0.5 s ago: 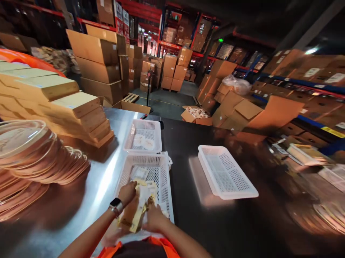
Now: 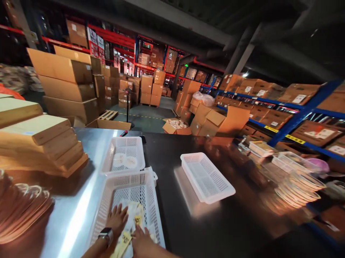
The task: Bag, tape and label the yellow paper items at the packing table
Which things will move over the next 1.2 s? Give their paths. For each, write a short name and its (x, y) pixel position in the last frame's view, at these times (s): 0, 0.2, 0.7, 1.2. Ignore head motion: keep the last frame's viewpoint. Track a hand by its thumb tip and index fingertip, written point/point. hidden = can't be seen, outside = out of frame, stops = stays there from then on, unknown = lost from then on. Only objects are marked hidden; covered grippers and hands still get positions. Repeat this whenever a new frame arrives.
bundle of yellow paper items: (129, 227) (129, 230) (125, 244) outside
left hand: (125, 216)/(125, 208) (124, 222)/(124, 215) (120, 235)/(115, 231) (119, 254)/(114, 255)
right hand: outside/(127, 239) outside/(126, 238) (132, 257)/(126, 242) (126, 246)/(128, 229)

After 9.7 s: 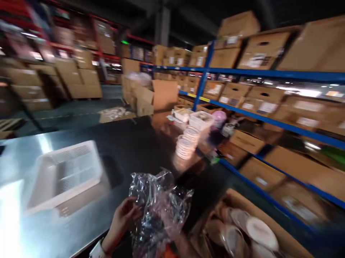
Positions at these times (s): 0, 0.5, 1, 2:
clear plastic bag: (158, 211) outside outside hidden
left hand: (137, 211)/(137, 202) outside unknown

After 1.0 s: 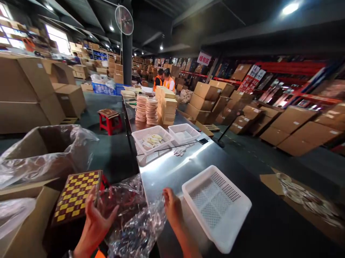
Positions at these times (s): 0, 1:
clear plastic bag: (135, 219) (108, 164)
right hand: (165, 194)/(159, 193) (127, 146)/(125, 148)

